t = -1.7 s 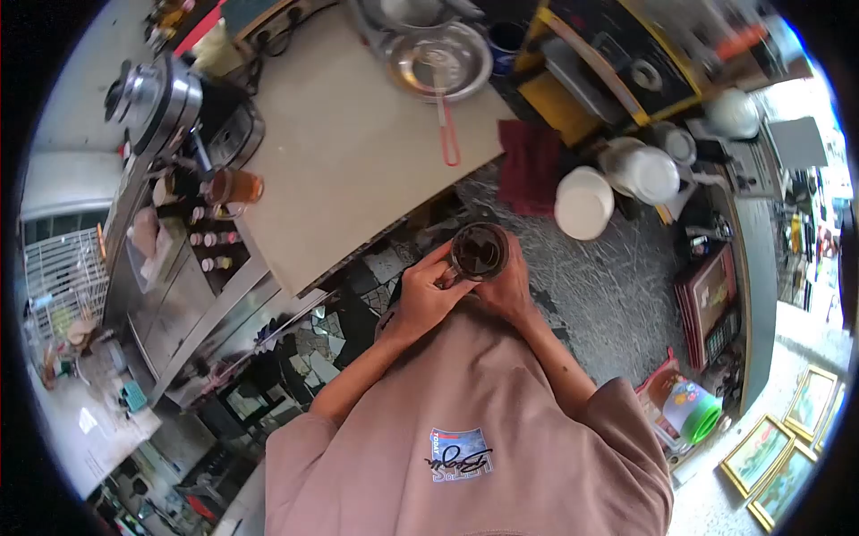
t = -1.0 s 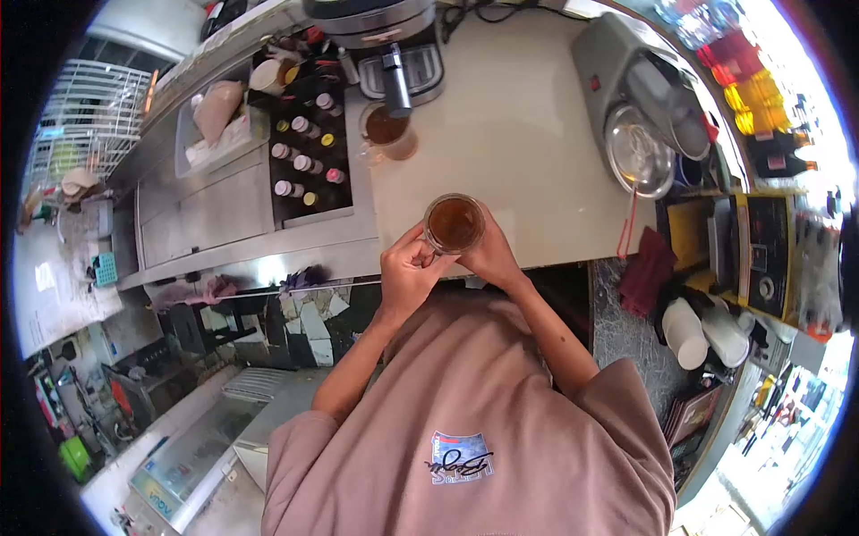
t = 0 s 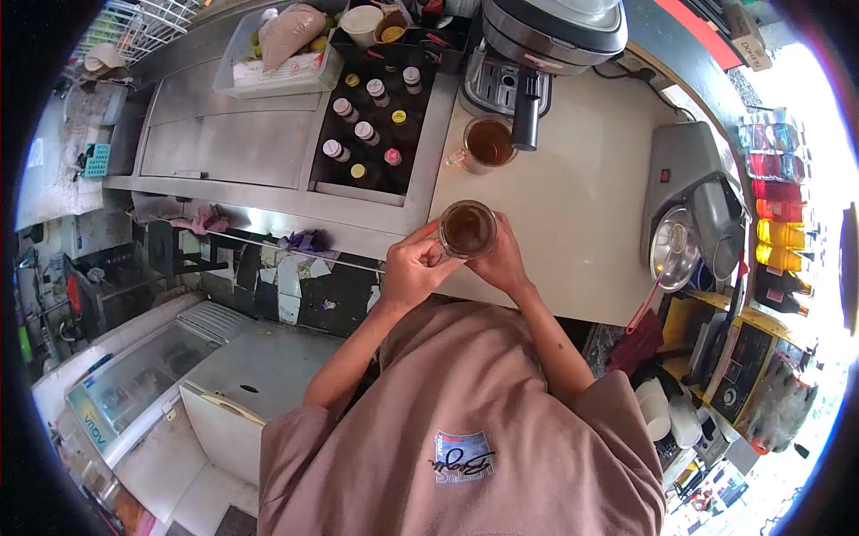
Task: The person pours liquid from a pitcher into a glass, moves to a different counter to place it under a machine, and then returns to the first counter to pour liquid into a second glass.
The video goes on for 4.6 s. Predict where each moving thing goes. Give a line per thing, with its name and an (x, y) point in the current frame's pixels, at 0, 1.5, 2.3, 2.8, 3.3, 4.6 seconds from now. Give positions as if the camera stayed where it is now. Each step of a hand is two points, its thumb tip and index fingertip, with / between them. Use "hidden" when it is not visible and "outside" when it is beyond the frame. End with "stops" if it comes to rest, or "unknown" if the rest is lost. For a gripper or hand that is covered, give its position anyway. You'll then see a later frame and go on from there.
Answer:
glass mug with handle: (467, 230) (478, 225) (475, 224) (469, 222) (458, 213) hidden
left hand: (461, 258)/(429, 267) (433, 243)/(435, 221) (447, 167)/(450, 145) (437, 239)/(439, 217) (434, 253)/(427, 243) (571, 464)/(576, 463)
right hand: (456, 251)/(463, 214) (474, 243)/(473, 204) (496, 190)/(505, 154) (476, 246)/(490, 202) (506, 278)/(524, 249) outside

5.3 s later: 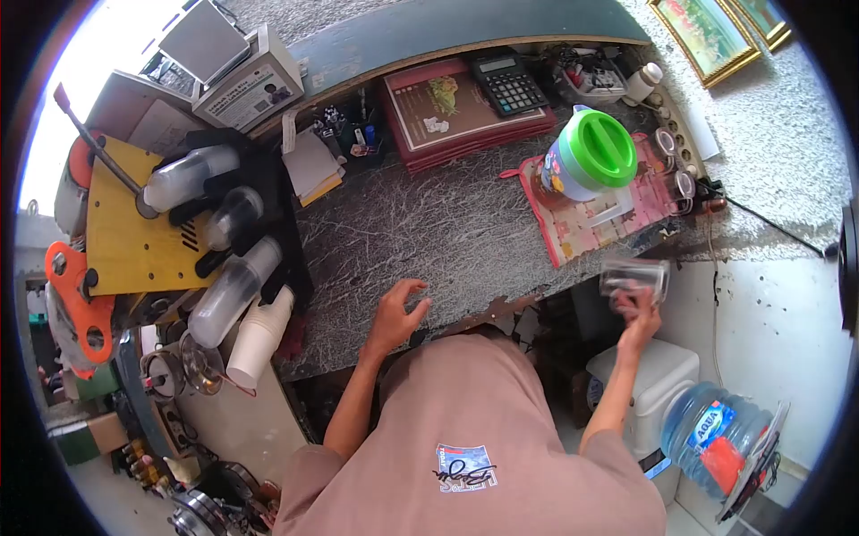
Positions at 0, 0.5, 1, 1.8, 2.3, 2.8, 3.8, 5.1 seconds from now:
glass mug with handle: (634, 281) (406, 279) (382, 252) stops
plastic pitcher with green lid: (588, 157) (588, 157) (588, 157) (583, 159) (542, 167) (450, 221) (420, 233) (417, 228)
left hand: (429, 302)/(424, 287) (420, 317)/(394, 257) (395, 289)/(370, 234) (392, 279)/(400, 282) (389, 277)/(396, 287) (383, 277)/(392, 283) (375, 275)/(380, 284) (387, 272)/(385, 280)
right hand: (648, 290)/(634, 283) (440, 266)/(412, 274) (412, 246)/(376, 259) (625, 184)/(612, 202) (597, 165)/(598, 192) (469, 216)/(488, 225) (424, 240)/(453, 239) (418, 235)/(452, 233)

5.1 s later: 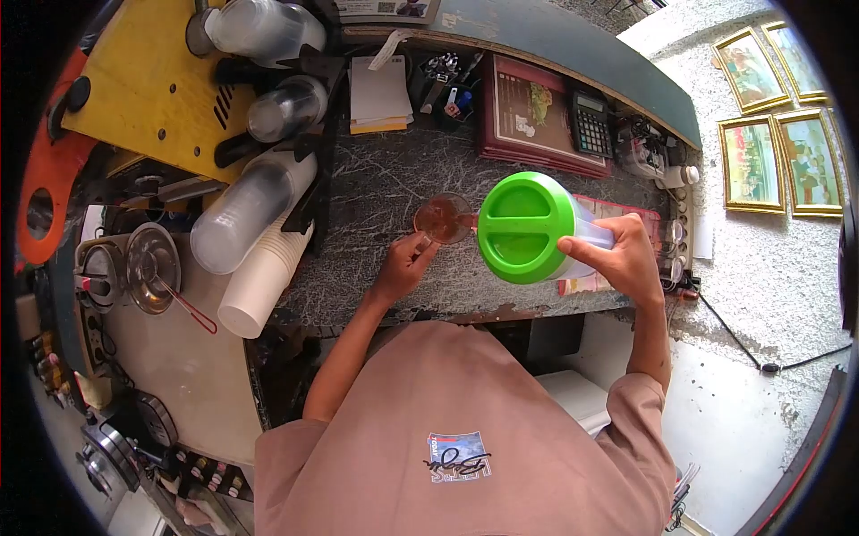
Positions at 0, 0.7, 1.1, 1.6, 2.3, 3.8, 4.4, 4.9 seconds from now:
plastic pitcher with green lid: (537, 229) (538, 229) (538, 230) (538, 229) (537, 229) (525, 233) (587, 242) (629, 221)
right hand: (562, 243)/(574, 251) (562, 243)/(577, 251) (563, 245)/(576, 253) (561, 247)/(572, 246) (559, 244)/(574, 250) (550, 247)/(558, 257) (646, 267)/(629, 276) (663, 259)/(651, 254)

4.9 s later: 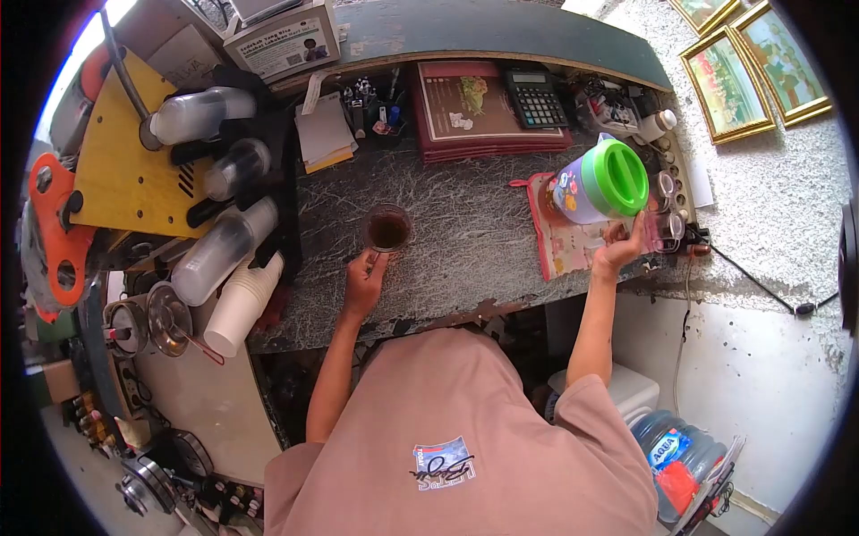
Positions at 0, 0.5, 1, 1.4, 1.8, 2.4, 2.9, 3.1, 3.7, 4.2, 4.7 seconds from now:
glass mug with handle: (388, 229) (388, 229) (387, 229) (384, 228) (324, 231) (310, 234) stops
glass mug with handle: (671, 228) (671, 228) (671, 228) (671, 228) (671, 228) (671, 228) (671, 228) (674, 225) (623, 305) (436, 268) (408, 234)
left hand: (385, 253)/(384, 262) (391, 253)/(391, 253) (392, 253)/(385, 245) (389, 252)/(377, 263) (340, 250)/(333, 263) (330, 263)/(300, 257) (337, 277)/(331, 279) (365, 280)/(365, 280) (443, 284)/(440, 281) (458, 292)/(428, 240) (426, 250)/(393, 215)
right hand: (641, 214)/(626, 212) (637, 226)/(637, 227) (420, 255)/(431, 228) (387, 248)/(395, 212) (337, 247)/(338, 208) (401, 260)/(402, 228) (673, 237)/(696, 239) (661, 218)/(685, 218) (648, 305)/(643, 300) (471, 237)/(435, 244) (601, 240)/(620, 239)

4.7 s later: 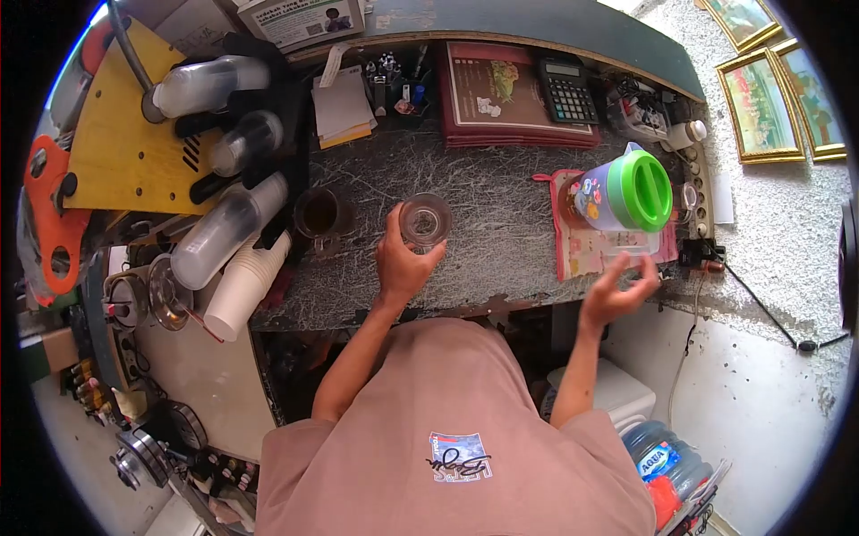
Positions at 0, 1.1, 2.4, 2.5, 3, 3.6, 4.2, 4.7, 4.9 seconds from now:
plastic pitcher with green lid: (621, 193) (543, 207) (497, 214) stops
left hand: (442, 242)/(410, 201) (435, 260)/(436, 255) stops
right hand: (624, 251)/(643, 252) (572, 215)/(580, 226) (495, 231)/(524, 221) stops

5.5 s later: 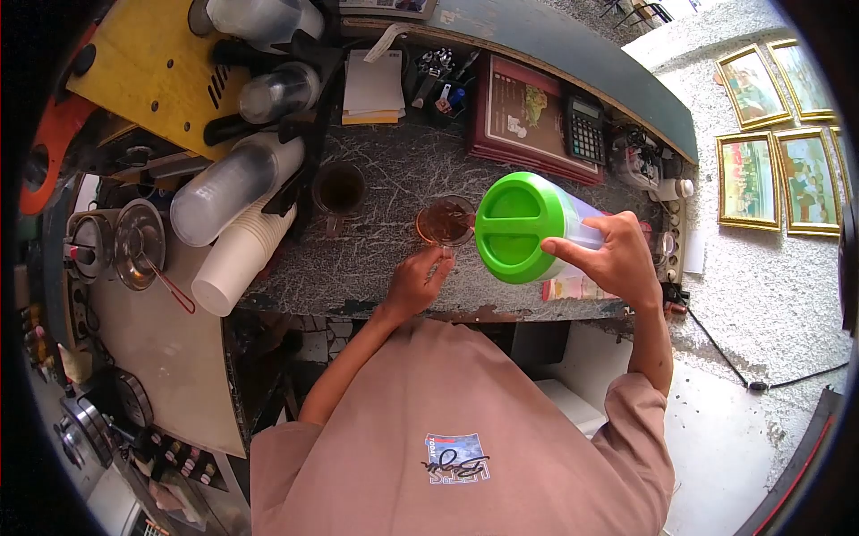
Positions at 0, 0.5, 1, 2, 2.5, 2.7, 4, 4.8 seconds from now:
glass mug with handle: (446, 221) (446, 221) (446, 221) (446, 221) (446, 221) (446, 221) (396, 274) (247, 362)
plastic pitcher with green lid: (534, 229) (530, 232) (531, 231) (623, 231) stops
left hand: (449, 263)/(447, 257) (450, 263)/(447, 257) (450, 263)/(448, 257) (450, 261)/(450, 259) (448, 262)/(450, 255) (445, 264)/(445, 254) (417, 310)/(367, 258) (269, 387)/(216, 352)
right hand: (547, 248)/(568, 244) (545, 250)/(566, 246) (556, 248)/(565, 251) (661, 268)/(655, 252) (660, 278)/(651, 274) (648, 287)/(651, 292) (390, 292)/(391, 246) (258, 374)/(228, 341)

